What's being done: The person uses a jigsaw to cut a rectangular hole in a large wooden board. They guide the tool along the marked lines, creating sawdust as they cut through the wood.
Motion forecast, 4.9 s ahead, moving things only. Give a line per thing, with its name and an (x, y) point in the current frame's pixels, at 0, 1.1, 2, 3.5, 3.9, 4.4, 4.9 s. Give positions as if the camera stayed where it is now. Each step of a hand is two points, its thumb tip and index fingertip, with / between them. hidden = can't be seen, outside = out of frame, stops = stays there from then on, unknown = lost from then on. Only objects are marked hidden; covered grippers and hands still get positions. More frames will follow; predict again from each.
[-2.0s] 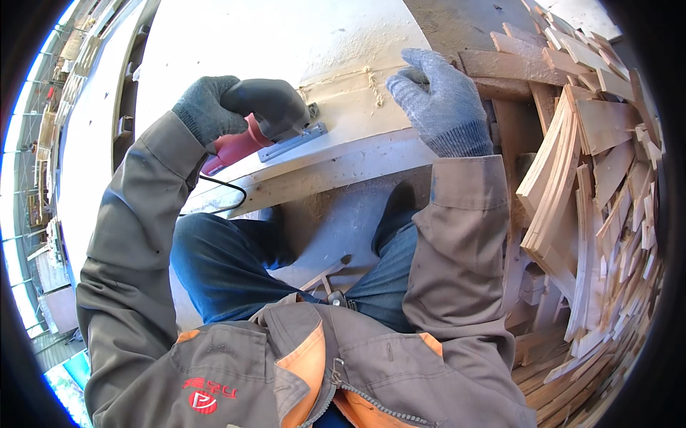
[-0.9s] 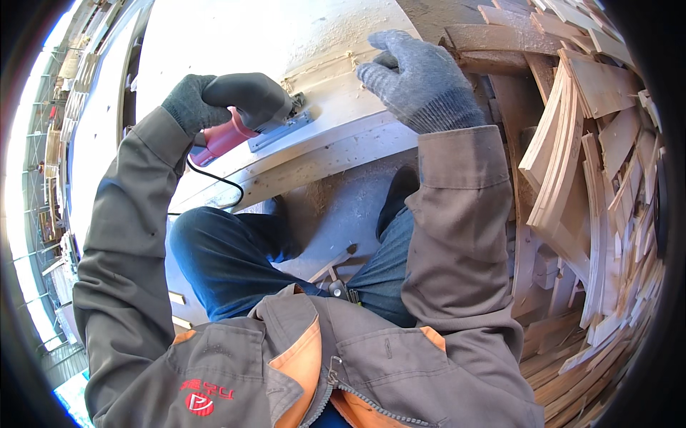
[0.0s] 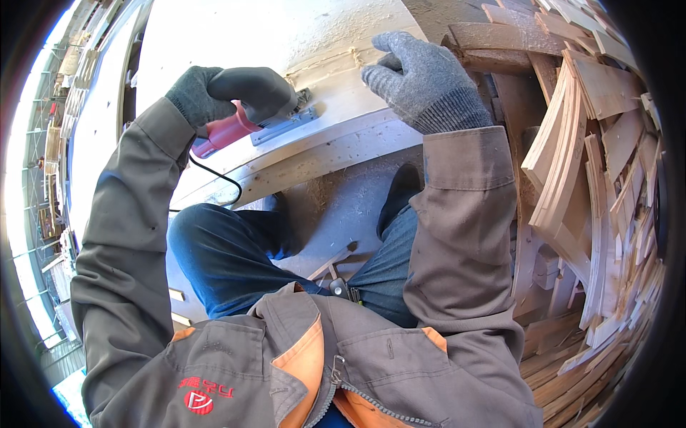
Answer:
red and grey jigsaw: (253, 111) (265, 105) (270, 102) (273, 99) (275, 99) (278, 97) (282, 95)
left hand: (254, 98)/(276, 95) (268, 88)/(290, 88) (268, 91)/(287, 89) (263, 97)/(277, 81) (259, 94)/(266, 74) (260, 94)/(264, 73) (263, 90)/(267, 72)

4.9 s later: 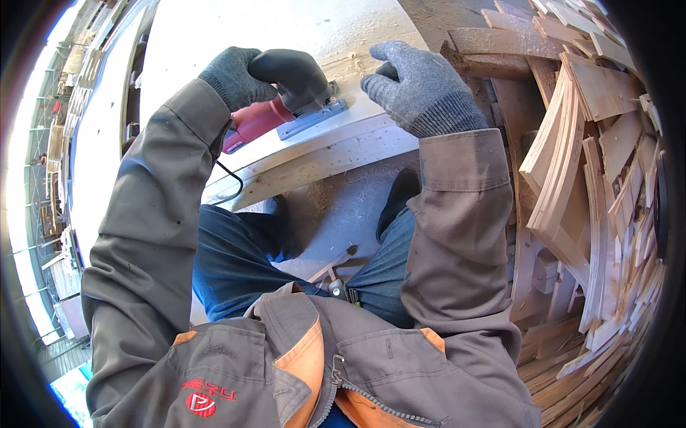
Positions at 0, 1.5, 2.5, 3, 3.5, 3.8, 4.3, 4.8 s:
red and grey jigsaw: (284, 98) (295, 94) (299, 91) (302, 90) (305, 89) (308, 88) stops
left hand: (266, 93)/(270, 76) (278, 87)/(283, 68) (285, 83)/(288, 64) (288, 83)/(292, 62) (296, 83)/(299, 63) (304, 83)/(307, 63) (299, 81)/(301, 62) (299, 80)/(302, 61)

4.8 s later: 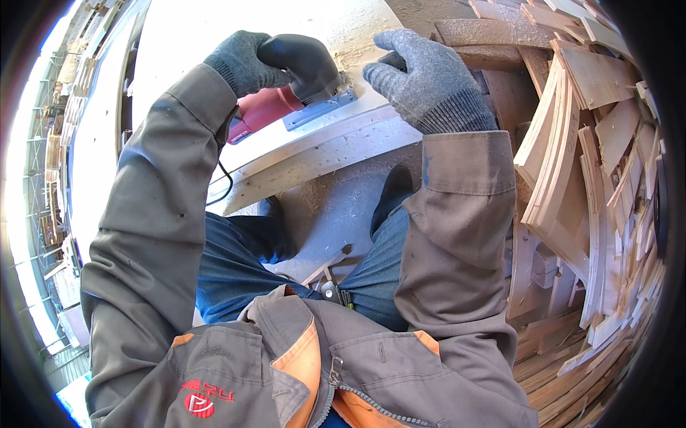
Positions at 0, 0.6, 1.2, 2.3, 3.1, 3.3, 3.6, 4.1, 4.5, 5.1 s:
red and grey jigsaw: (293, 87) (297, 85) (300, 84) (305, 81) (307, 83) (302, 84) (306, 84) (313, 81) (308, 78) (304, 78)
left hand: (279, 82)/(283, 62) (280, 81)/(283, 60) (286, 75)/(293, 55) (291, 73)/(295, 53) (303, 76)/(307, 58) (294, 74)/(296, 57) (295, 74)/(298, 54) (307, 77)/(299, 59) (307, 71)/(295, 54) (304, 77)/(285, 60)
right hand: (367, 70)/(389, 39) (368, 69)/(386, 41) (366, 69)/(390, 37) (366, 70)/(389, 38) (382, 69)/(398, 42) (382, 69)/(399, 42) (384, 71)/(402, 47) (390, 81)/(403, 52) (398, 86)/(407, 54) (397, 85)/(406, 58)

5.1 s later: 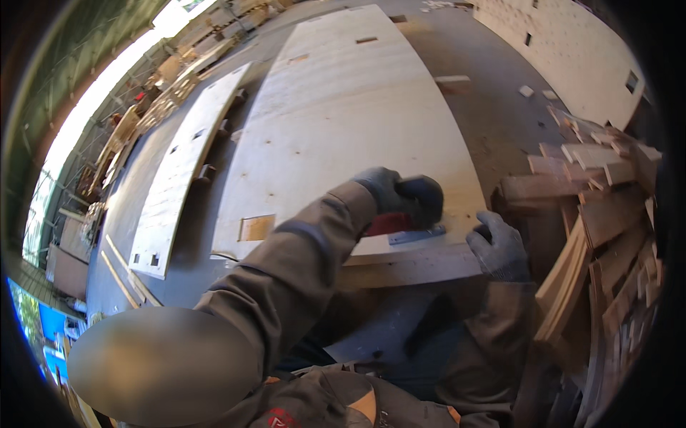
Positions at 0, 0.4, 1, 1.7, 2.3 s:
red and grey jigsaw: (409, 212) (389, 211) (383, 218) (293, 207) (269, 223)
left hand: (412, 212)/(399, 192) (375, 205)/(373, 195) (370, 223)/(363, 208) (274, 221)/(265, 209) (257, 235)/(250, 222)
right hand: (472, 235)/(481, 216) (469, 237)/(482, 218) (458, 238)/(472, 218) (423, 225)/(439, 210) (434, 225)/(445, 223)

